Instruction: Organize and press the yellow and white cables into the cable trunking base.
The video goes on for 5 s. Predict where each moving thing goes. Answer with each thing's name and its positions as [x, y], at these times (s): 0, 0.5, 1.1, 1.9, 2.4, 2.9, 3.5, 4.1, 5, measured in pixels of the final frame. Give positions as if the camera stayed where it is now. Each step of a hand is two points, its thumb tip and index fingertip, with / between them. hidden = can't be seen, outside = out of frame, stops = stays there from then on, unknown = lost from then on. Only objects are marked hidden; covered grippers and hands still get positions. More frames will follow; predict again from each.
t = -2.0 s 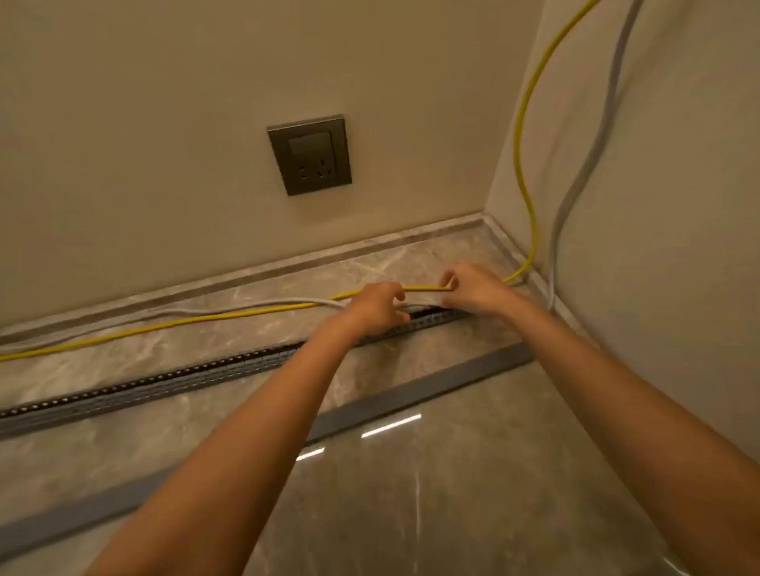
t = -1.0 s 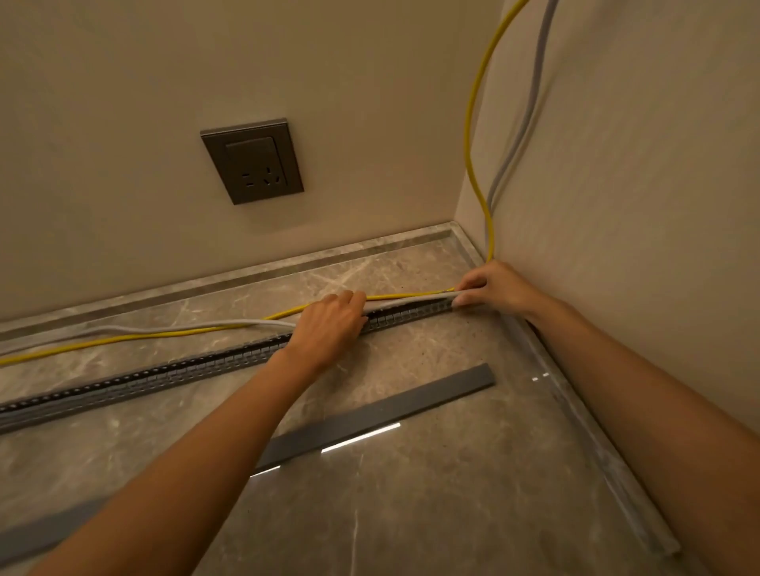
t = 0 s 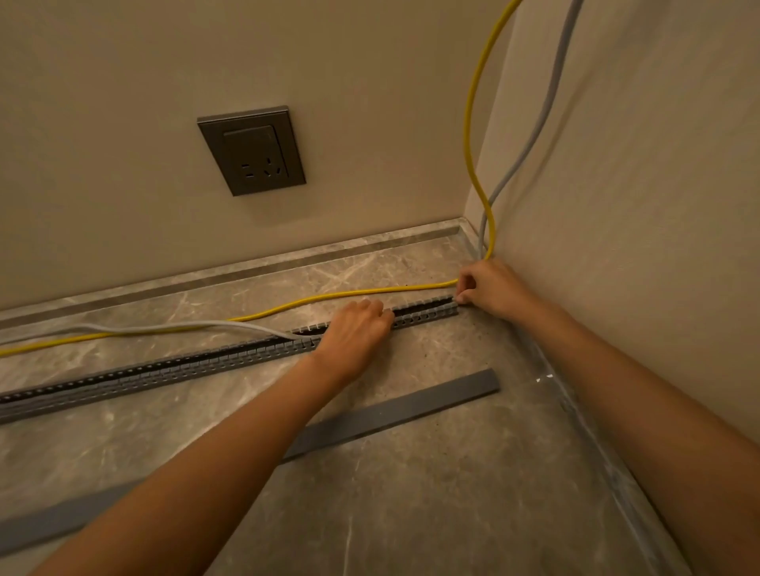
yellow cable: [398, 289] [412, 283] [407, 304] [403, 301] [403, 302] [403, 303] [301, 315] [269, 318] [279, 317]
white cable: [410, 316] [281, 332] [284, 323] [286, 325] [288, 327] [287, 325] [296, 325] [275, 328] [146, 362]
slotted gray trunking base: [237, 357] [240, 355] [233, 348] [238, 346] [234, 347] [232, 347] [166, 363] [149, 366] [163, 365]
left hand: [380, 319]/[383, 313] [398, 322]/[385, 271] [377, 303]/[370, 300] [355, 334]/[363, 325] [367, 306]/[375, 296] [359, 317]/[370, 306] [278, 314]/[275, 316] [245, 321]/[237, 320] [262, 331]/[260, 306]
right hand: [457, 298]/[457, 296] [462, 271]/[458, 271] [462, 286]/[459, 284] [461, 281]/[457, 288] [460, 289]/[453, 284] [464, 298]/[454, 294] [318, 323]/[311, 305] [299, 323]/[295, 302] [303, 324]/[304, 311]

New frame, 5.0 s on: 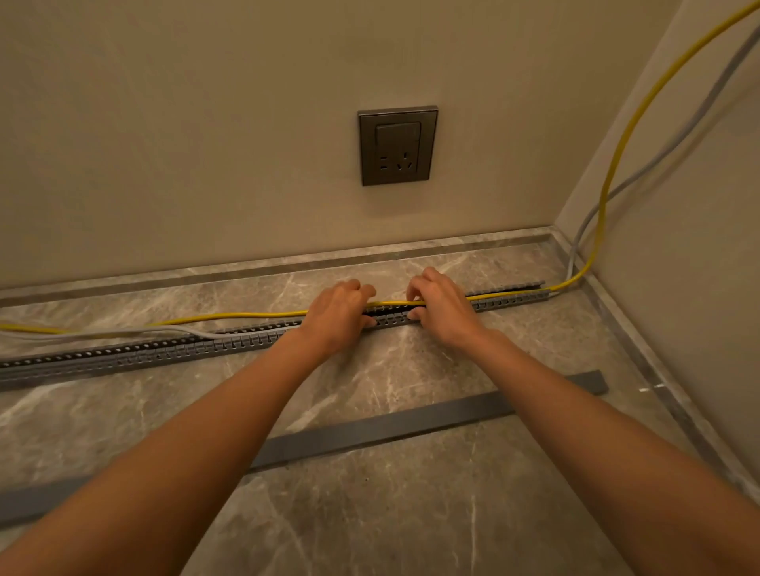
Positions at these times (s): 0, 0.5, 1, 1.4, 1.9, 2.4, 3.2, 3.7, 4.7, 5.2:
yellow cable: [392, 303] [392, 313] [487, 296] [447, 305] [398, 312] [417, 310] [410, 313] [441, 313] [356, 320] [281, 325]
white cable: [267, 333] [289, 328] [312, 329] [343, 324] [328, 324] [439, 308] [436, 311] [436, 310] [228, 341] [278, 332]
slotted gray trunking base: [273, 338] [277, 337] [288, 335] [303, 331] [338, 326] [355, 323] [367, 324] [362, 327] [347, 330] [255, 344]
left hand: [371, 315]/[367, 292] [359, 325]/[360, 321] [382, 313]/[382, 311] [419, 310]/[422, 304] [455, 308]/[461, 296] [498, 300]/[502, 294] [504, 292]/[503, 290] [509, 295]/[511, 291] [337, 315]/[323, 310] [259, 333]/[244, 328]
right hand: [409, 312]/[410, 300] [412, 307]/[410, 309] [427, 308]/[418, 304] [465, 300]/[453, 296] [493, 307]/[477, 291] [570, 291]/[550, 277] [563, 284]/[556, 280] [560, 278]/[558, 272] [371, 319]/[364, 298] [303, 333]/[300, 323]

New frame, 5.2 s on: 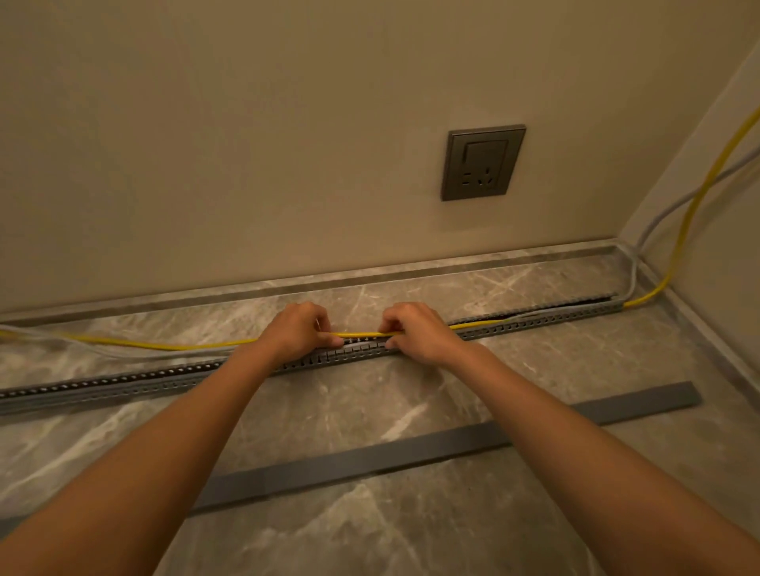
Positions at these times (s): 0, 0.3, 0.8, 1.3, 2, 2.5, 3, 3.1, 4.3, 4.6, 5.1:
yellow cable: [362, 335] [359, 338] [362, 343] [451, 333] [329, 352] [334, 351] [337, 352] [334, 352] [268, 343] [268, 350] [269, 350]
white cable: [360, 342] [356, 347] [255, 352] [371, 346] [416, 340] [449, 337] [364, 350] [363, 350] [266, 350] [263, 360] [268, 360]
slotted gray trunking base: [338, 354] [341, 353] [347, 353] [362, 351] [326, 361] [357, 355] [360, 356] [357, 356] [256, 370] [255, 370] [263, 370]
left hand: [342, 343]/[327, 338] [336, 340]/[323, 336] [332, 342]/[327, 340] [335, 348]/[337, 344] [383, 342]/[390, 331] [418, 336]/[420, 333] [420, 335]/[418, 331] [420, 335]/[419, 330] [249, 346]/[238, 348] [241, 354]/[236, 360] [237, 355]/[235, 342]
right hand: [386, 343]/[380, 333] [388, 341]/[386, 335] [394, 334]/[394, 332] [400, 349]/[391, 337] [436, 335]/[435, 333] [478, 328]/[472, 326] [486, 329]/[474, 322] [486, 329]/[474, 324] [283, 354]/[285, 345] [283, 357]/[287, 348] [294, 354]/[288, 350]

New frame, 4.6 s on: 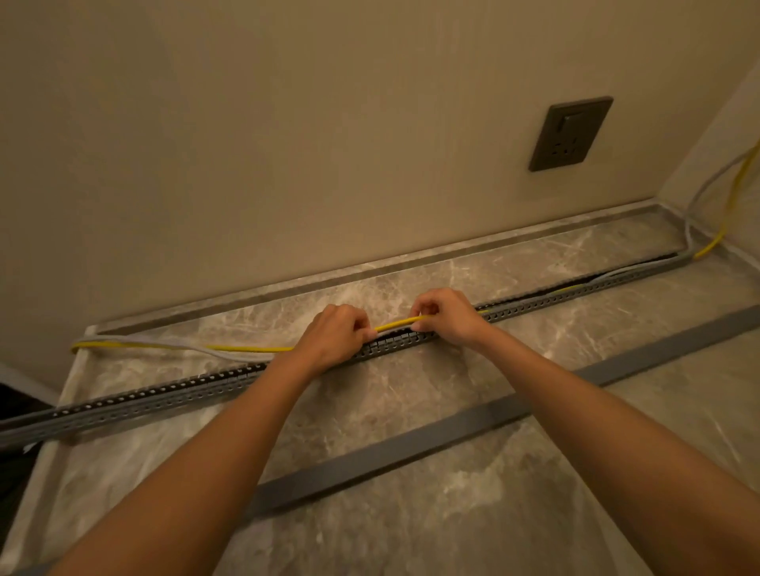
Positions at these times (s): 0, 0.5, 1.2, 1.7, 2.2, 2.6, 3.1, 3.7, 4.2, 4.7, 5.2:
yellow cable: [395, 323] [395, 323] [404, 326] [414, 331] [417, 328] [417, 332] [408, 333] [317, 348] [308, 340] [318, 336] [327, 338]
white cable: [392, 333] [396, 333] [404, 337] [308, 361] [316, 358] [322, 357] [414, 333] [197, 357] [198, 349] [224, 351] [235, 352]
slotted gray trunking base: [386, 343] [393, 342] [399, 342] [411, 340] [417, 337] [419, 338] [409, 339] [397, 341] [317, 352] [321, 347] [329, 346]
left hand: [373, 329]/[365, 336] [367, 331]/[360, 320] [374, 329]/[375, 329] [385, 336]/[388, 327] [387, 348]/[401, 326] [385, 345]/[395, 330] [362, 341]/[379, 330] [301, 343]/[281, 346] [288, 335]/[280, 335] [293, 333]/[296, 336] [299, 336]/[305, 333]
right hand: [409, 328]/[409, 320] [419, 324]/[410, 322] [423, 322]/[425, 321] [438, 322]/[436, 325] [444, 339]/[430, 323] [453, 331]/[429, 321] [444, 321]/[436, 319] [319, 359]/[316, 339] [327, 345]/[328, 333] [328, 340]/[330, 326] [336, 340]/[339, 331]

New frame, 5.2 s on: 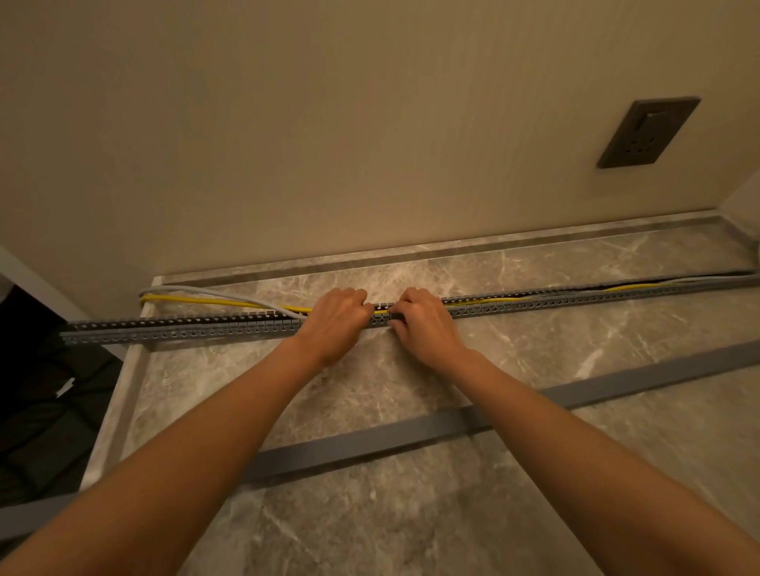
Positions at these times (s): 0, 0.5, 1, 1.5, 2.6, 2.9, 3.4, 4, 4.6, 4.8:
yellow cable: [381, 312] [381, 313] [312, 310] [368, 310] [371, 310] [369, 309] [370, 310] [327, 312] [254, 315] [244, 315]
white cable: [294, 315] [287, 314] [293, 310] [274, 310] [276, 317] [277, 316] [284, 315] [219, 306] [163, 308] [174, 311]
slotted gray trunking base: [382, 319] [454, 311] [404, 314] [374, 315] [382, 316] [381, 317] [388, 315] [343, 318] [283, 322] [277, 322]
left hand: [357, 307]/[361, 305] [353, 317]/[354, 315] [271, 300]/[269, 290] [220, 330]/[225, 317] [244, 306]/[245, 309] [252, 332]/[243, 327] [251, 316]/[254, 314] [163, 270]/[193, 266] [133, 294]/[149, 320] [140, 301]/[138, 330]
right hand: [391, 315]/[392, 307] [386, 314]/[399, 312] [322, 312]/[324, 300] [294, 317]/[297, 311] [303, 324]/[289, 309] [313, 325]/[295, 308] [310, 313]/[301, 314] [234, 309]/[234, 302] [134, 320]/[169, 317] [147, 322]/[171, 320]

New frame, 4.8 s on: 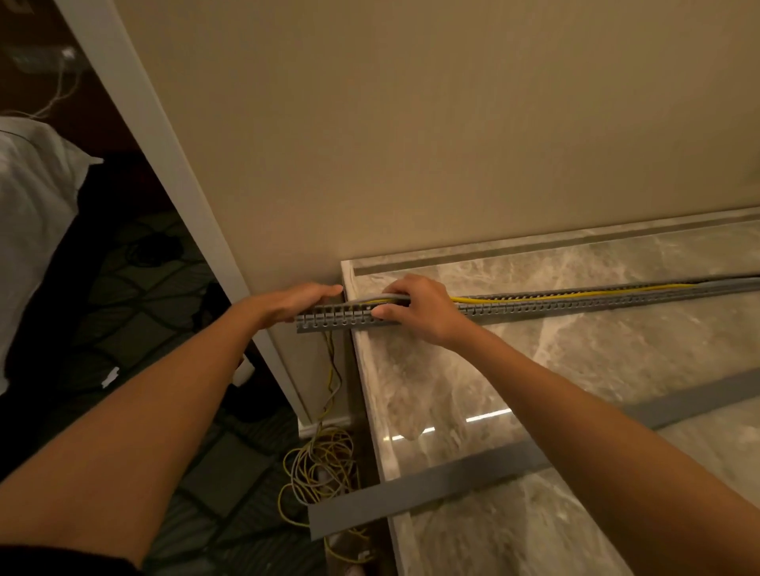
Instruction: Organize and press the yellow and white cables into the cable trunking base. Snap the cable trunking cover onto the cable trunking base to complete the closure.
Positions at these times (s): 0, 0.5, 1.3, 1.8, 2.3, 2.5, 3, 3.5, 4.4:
yellow cable: [469, 300] [483, 301] [494, 302] [500, 304] [514, 305] [520, 306] [535, 305] [560, 303] [656, 298]
white cable: [386, 297] [379, 292] [370, 295] [376, 301] [382, 302] [382, 303] [395, 303] [449, 305] [671, 294]
slotted gray trunking base: [522, 306] [531, 307] [523, 300] [525, 301] [526, 301] [524, 300] [532, 300] [532, 300] [553, 291]
left hand: [344, 286]/[345, 316] [344, 268]/[343, 302] [324, 307]/[320, 308] [340, 307]/[333, 305] [332, 307]/[337, 305] [348, 306]/[342, 305] [368, 304]/[366, 303] [427, 307]/[428, 303] [728, 394]/[673, 362]
right hand: [370, 307]/[380, 305] [390, 308]/[394, 298] [404, 303]/[401, 290] [409, 305]/[400, 290] [408, 301]/[401, 299] [409, 302]/[407, 305] [425, 305]/[416, 305] [464, 300]/[452, 297] [736, 353]/[697, 340]

